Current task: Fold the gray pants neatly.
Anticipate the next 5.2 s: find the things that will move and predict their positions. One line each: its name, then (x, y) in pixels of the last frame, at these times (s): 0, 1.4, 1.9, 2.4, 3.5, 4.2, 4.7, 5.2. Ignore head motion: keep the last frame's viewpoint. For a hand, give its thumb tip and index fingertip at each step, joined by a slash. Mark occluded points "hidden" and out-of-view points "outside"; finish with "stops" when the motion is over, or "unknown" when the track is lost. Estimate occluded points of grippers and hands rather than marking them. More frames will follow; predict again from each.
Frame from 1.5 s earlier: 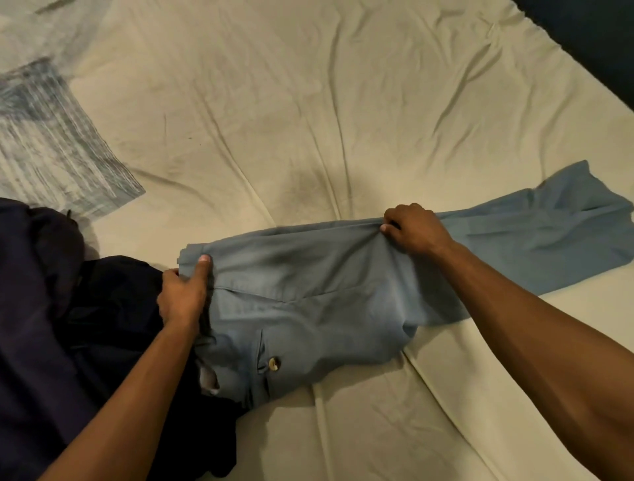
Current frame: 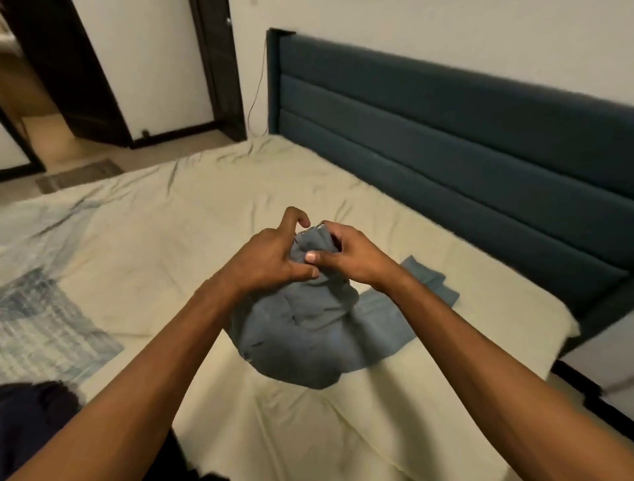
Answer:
gray pants: (322, 332) outside outside (492, 452) (292, 315) (343, 298) (320, 260) (322, 331)

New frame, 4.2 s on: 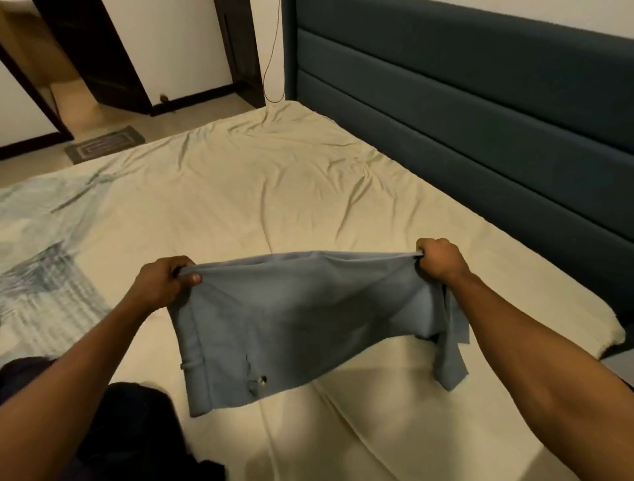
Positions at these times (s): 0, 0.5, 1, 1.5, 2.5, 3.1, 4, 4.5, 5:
gray pants: (342, 303) (322, 254) (325, 325) (317, 334) (317, 335) (317, 333) (314, 332) (307, 330) (308, 335)
left hand: (199, 278)/(193, 282) (184, 322)/(193, 315) (191, 384)/(192, 366) (205, 367)/(195, 366) (203, 307)/(198, 290) (187, 282)/(184, 278) (185, 318)/(173, 320) (175, 328)/(171, 335) (175, 332)/(164, 338)
right hand: (427, 262)/(423, 260) (394, 262)/(393, 259) (391, 349)/(383, 336) (337, 337)/(350, 337) (324, 301)/(325, 301) (331, 300)/(341, 309) (328, 299)/(338, 300) (318, 366)/(320, 343) (335, 353)/(342, 347)

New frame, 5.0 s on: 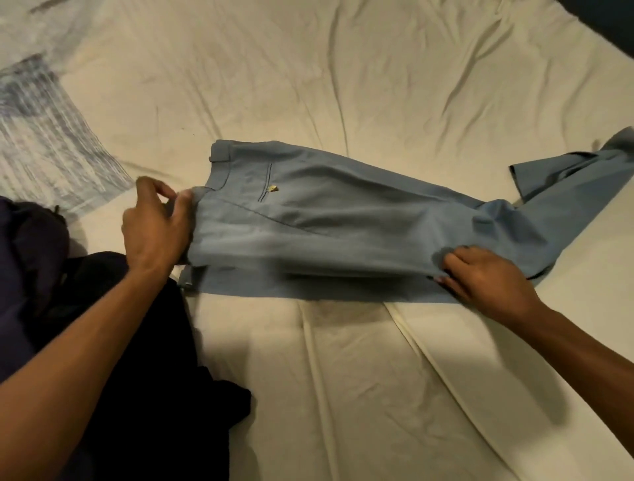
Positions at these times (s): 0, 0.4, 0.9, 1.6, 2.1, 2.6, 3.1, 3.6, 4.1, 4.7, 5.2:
gray pants: (406, 238) (408, 242) (412, 245) (416, 241) (407, 242) (407, 241) (411, 240) (389, 235) (370, 228) (383, 228) (393, 225)
left hand: (186, 191)/(170, 197) (191, 230)/(173, 240) (247, 219)/(240, 207) (267, 143)/(264, 150) (268, 128)/(258, 129) (340, 215)/(329, 185) (395, 245)/(386, 212) (461, 278)/(470, 233) (476, 277)/(470, 227) (444, 294)/(463, 236) (444, 295)/(468, 236)
right hand: (439, 275)/(450, 268) (451, 264)/(467, 264) (427, 225)/(435, 221) (421, 198)/(421, 203) (414, 178)/(429, 190) (418, 180)/(441, 180) (552, 218)/(564, 218) (543, 243)/(535, 250) (459, 313)/(454, 288) (572, 218)/(566, 254) (633, 219)/(633, 215)

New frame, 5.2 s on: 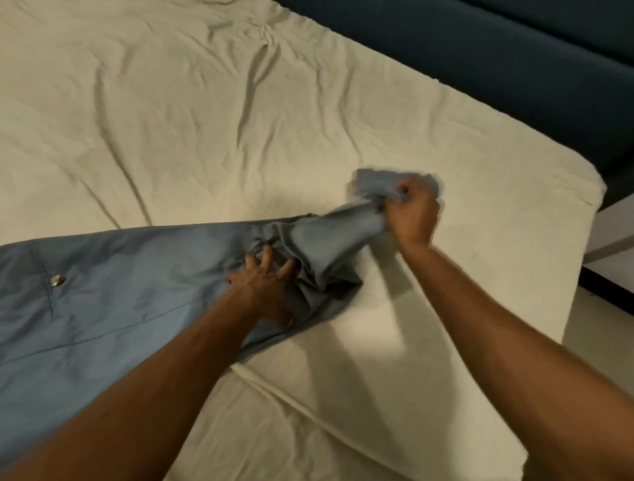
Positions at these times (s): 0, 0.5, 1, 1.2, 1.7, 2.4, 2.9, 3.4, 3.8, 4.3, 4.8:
gray pants: (208, 283) (216, 281) (227, 279) (239, 275) (270, 255) (291, 230) (284, 234) (283, 240) (280, 243) (296, 235) (392, 247)
left hand: (291, 323)/(295, 255) (313, 306)/(299, 252) (336, 278)/(328, 271) (351, 269)/(343, 268) (424, 227)/(420, 223) (459, 192)/(457, 198) (457, 184)/(451, 195) (456, 211)/(450, 209) (413, 200)/(411, 198) (461, 205)/(450, 196) (474, 169)/(468, 171)
right hand: (394, 195)/(396, 191) (415, 241)/(425, 245) (423, 238)/(425, 247) (450, 251)/(450, 258) (464, 227)/(462, 245) (491, 228)/(490, 233) (481, 194)/(482, 183) (506, 202)/(495, 206) (515, 213)/(507, 224) (505, 216)/(505, 231) (515, 205)/(523, 231)

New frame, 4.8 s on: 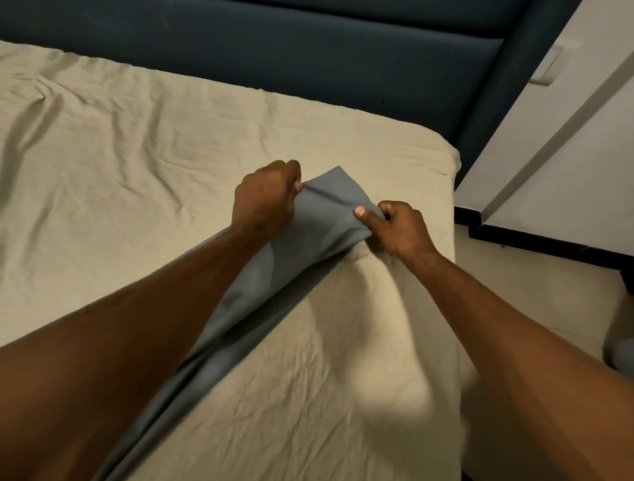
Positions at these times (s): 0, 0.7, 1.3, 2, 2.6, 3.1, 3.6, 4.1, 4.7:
gray pants: (233, 307) (224, 315) (53, 365) (17, 423) outside (12, 443) (54, 426) (38, 439) (3, 450)
left hand: (296, 180)/(292, 184) (274, 172)/(277, 174) (251, 214)/(251, 209) (191, 346)/(180, 345) (173, 389)/(162, 379) (162, 412)/(166, 406) (27, 346)/(20, 361) outside outside
right hand: (358, 205)/(380, 231) (360, 207)/(360, 216) (350, 204)/(356, 204) (353, 221)/(362, 223) (358, 200)/(365, 214) (368, 218)/(379, 203) (215, 244)/(216, 242) (202, 242)/(215, 228) (48, 404)/(60, 334)

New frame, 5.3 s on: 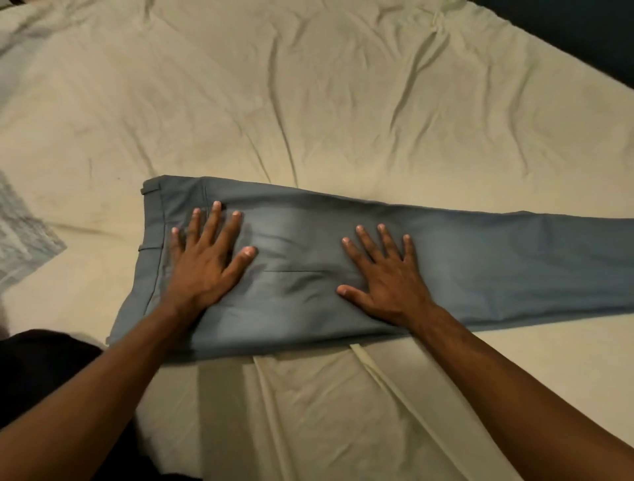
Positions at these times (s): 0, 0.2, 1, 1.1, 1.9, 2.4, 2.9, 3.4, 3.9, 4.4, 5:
gray pants: (396, 268) (396, 268) (396, 268) (396, 268) (443, 258) (439, 264) (464, 266) (334, 265) (312, 270) (307, 266) (307, 270)
left hand: (249, 248)/(237, 210) (247, 290)/(236, 250) (529, 292)/(525, 248) (545, 288)/(536, 243) (625, 312)/(619, 263) (618, 273)/(584, 219) (547, 242)/(520, 228) (401, 260)/(408, 264) (353, 248)/(354, 249) (326, 245)/(326, 242) (385, 274)/(359, 234)
right hand: (340, 284)/(348, 238) (352, 288)/(360, 242) (569, 261)/(578, 230) (599, 257)/(605, 230) outside outside outside (415, 266)/(409, 269) (440, 275)/(447, 242) (432, 284)/(437, 246) (458, 268)/(469, 236)

